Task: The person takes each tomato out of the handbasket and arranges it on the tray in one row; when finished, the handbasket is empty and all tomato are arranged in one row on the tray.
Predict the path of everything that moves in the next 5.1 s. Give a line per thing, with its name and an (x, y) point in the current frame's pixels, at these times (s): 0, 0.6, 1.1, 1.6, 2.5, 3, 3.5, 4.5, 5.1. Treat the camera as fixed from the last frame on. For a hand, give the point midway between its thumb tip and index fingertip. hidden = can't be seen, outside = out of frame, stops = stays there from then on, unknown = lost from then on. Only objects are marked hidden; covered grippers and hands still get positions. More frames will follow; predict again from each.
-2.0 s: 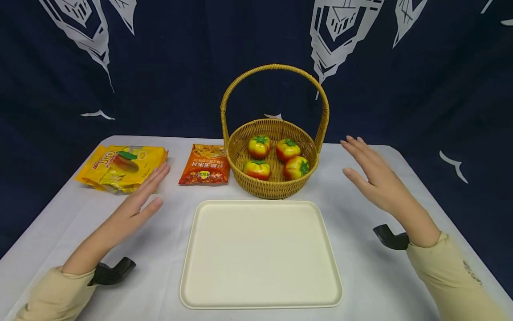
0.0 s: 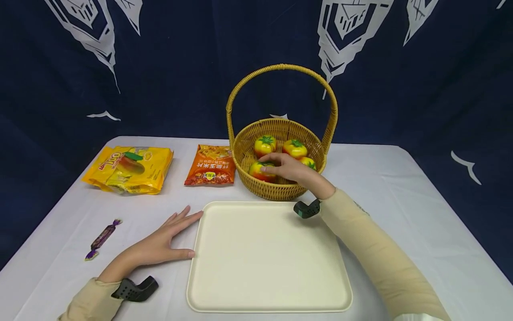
yellow-red tomato: (262, 171) (261, 171) (261, 166) (249, 162) (219, 210) stops
right hand: (265, 166) (264, 165) (266, 157) (256, 157) (222, 208) (222, 208) (246, 187) (271, 124) (267, 138)

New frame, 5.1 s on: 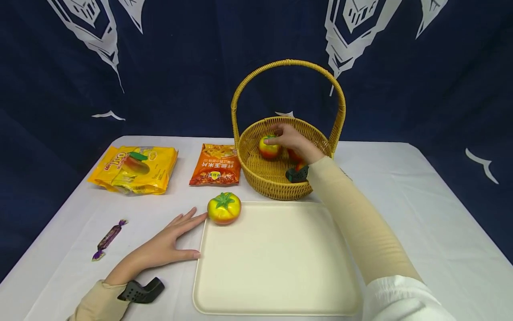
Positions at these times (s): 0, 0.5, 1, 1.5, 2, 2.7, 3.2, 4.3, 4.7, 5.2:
yellow-red tomato: (269, 147) (267, 152) (267, 153) (269, 143) (271, 169) (263, 213) (257, 209) stops
right hand: (272, 136) (267, 147) (266, 149) (268, 139) (272, 167) (264, 209) (261, 205) (289, 192) (318, 147) (325, 124)

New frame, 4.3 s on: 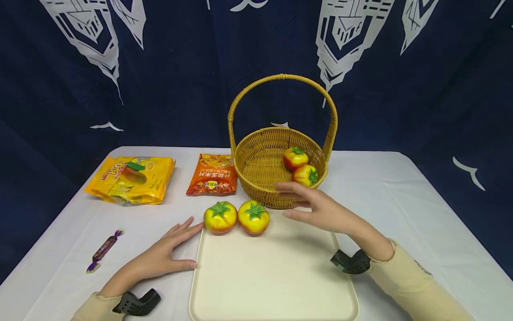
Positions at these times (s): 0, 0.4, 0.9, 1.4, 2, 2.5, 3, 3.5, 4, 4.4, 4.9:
yellow-red tomato: (296, 160) (296, 160) (296, 160) (296, 160) (296, 159) (291, 160) (291, 154) (304, 148) (316, 169) (309, 201) (295, 218)
right hand: (285, 199) (312, 154) (318, 133) (309, 141) (300, 149) (291, 155) (293, 148) (308, 142) (321, 166) (315, 199) (299, 217)

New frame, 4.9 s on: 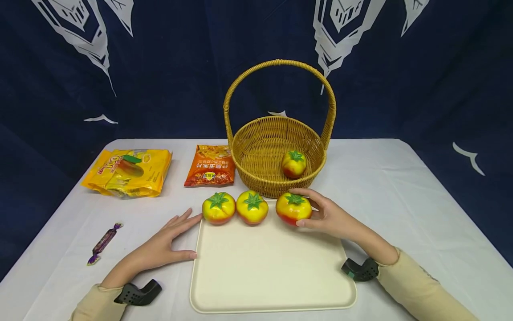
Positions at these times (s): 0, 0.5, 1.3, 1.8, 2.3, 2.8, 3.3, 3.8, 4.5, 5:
yellow-red tomato: (294, 164) (294, 164) (294, 164) (294, 164) (294, 164) (294, 164) (295, 162) (291, 163) (300, 153) (330, 180)
right hand: (298, 208) (293, 209) (298, 205) (318, 157) (317, 141) (303, 154) (295, 157) (287, 161) (299, 150) (336, 178)

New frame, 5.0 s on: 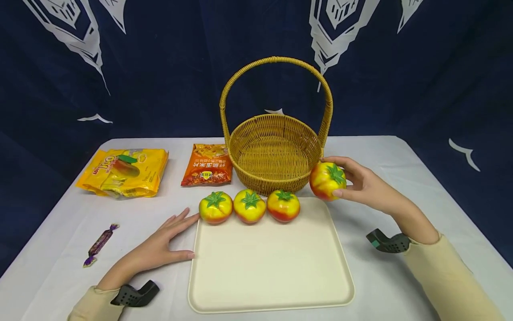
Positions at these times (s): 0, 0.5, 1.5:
yellow-red tomato: (328, 181) (322, 205) (316, 206)
right hand: (333, 176) (326, 200) (320, 199)

